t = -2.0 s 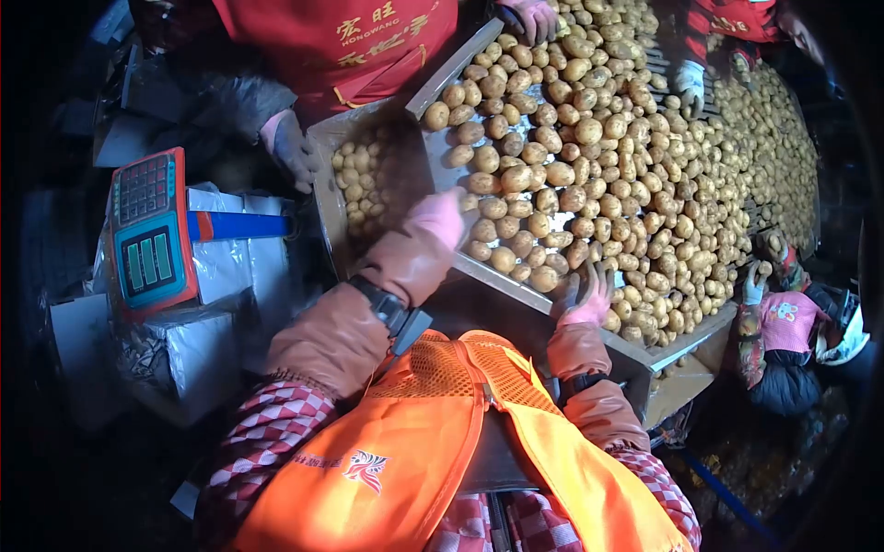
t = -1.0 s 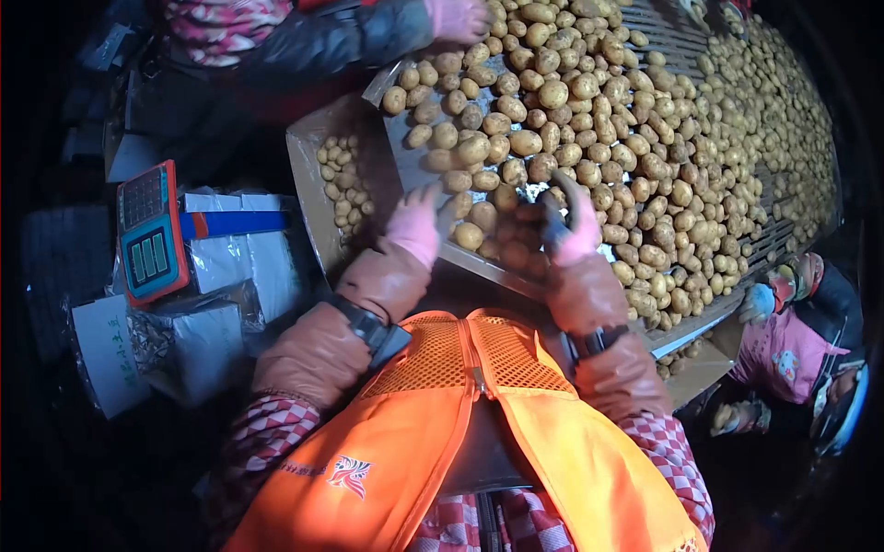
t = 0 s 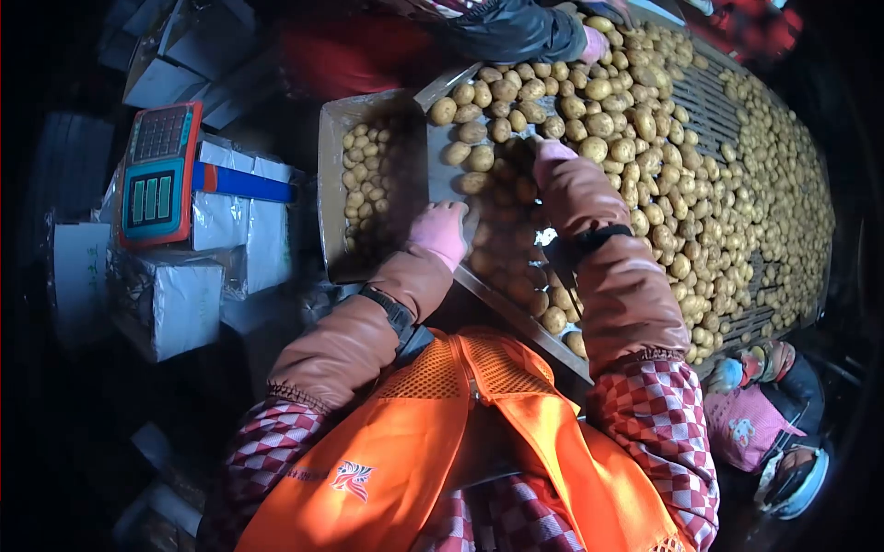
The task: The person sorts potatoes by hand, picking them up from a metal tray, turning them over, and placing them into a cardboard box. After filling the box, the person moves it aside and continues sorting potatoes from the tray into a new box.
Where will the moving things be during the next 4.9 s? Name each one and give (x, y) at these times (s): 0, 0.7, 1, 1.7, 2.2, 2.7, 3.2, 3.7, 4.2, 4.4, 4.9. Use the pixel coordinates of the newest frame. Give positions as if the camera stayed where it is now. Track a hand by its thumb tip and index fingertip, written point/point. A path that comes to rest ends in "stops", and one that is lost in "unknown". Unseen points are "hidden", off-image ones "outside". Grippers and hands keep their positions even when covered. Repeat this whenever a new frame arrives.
round yellow potato: hidden hidden hidden hidden hidden hidden (576, 236) (589, 255) (589, 257) (577, 259) hidden
oval yellow potato: hidden hidden hidden (467, 133) (471, 183) hidden hidden hidden hidden hidden hidden
right hand: (534, 173)/(533, 158) (512, 128)/(510, 120) (516, 140)/(514, 131) (443, 142)/(454, 142) (450, 217)/(439, 196) (509, 172)/(505, 146) (565, 250)/(581, 213) (573, 269)/(602, 233) (608, 267)/(580, 239) (594, 269)/(565, 251) (639, 309)/(624, 292)

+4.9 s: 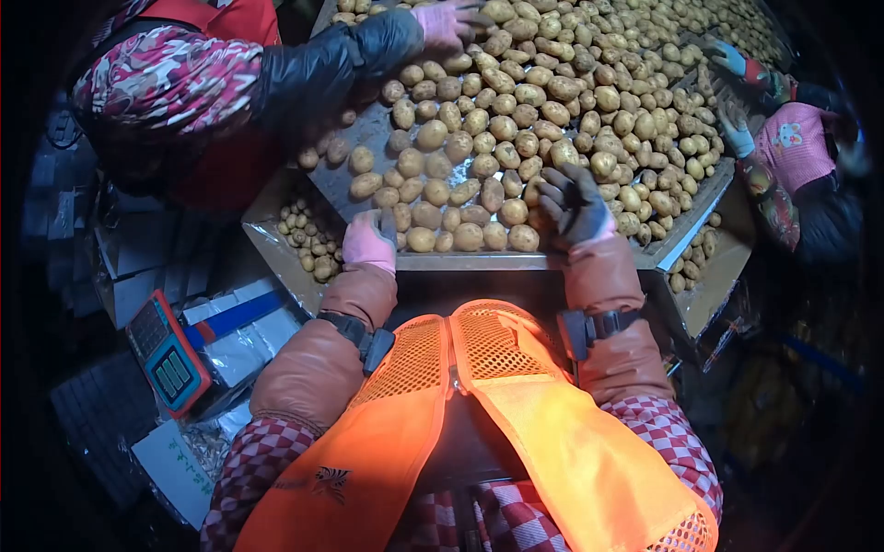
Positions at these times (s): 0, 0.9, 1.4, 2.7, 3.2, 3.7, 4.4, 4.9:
small brown potato: hidden hidden hidden hidden hidden hidden (538, 177) (613, 228)
left hand: (388, 212)/(381, 217) (389, 214)/(381, 217) (388, 216)/(380, 216) (389, 215)/(381, 218) (390, 214)/(380, 217) (387, 218)/(379, 216) (389, 214)/(380, 215) (434, 223)/(431, 209)
right hand: (583, 168)/(562, 164) (471, 154)/(482, 145) (432, 158)/(434, 147) (491, 159)/(484, 146) (467, 172)/(455, 137) (582, 94)/(574, 72) (532, 184)/(535, 160) (623, 203)/(607, 206)

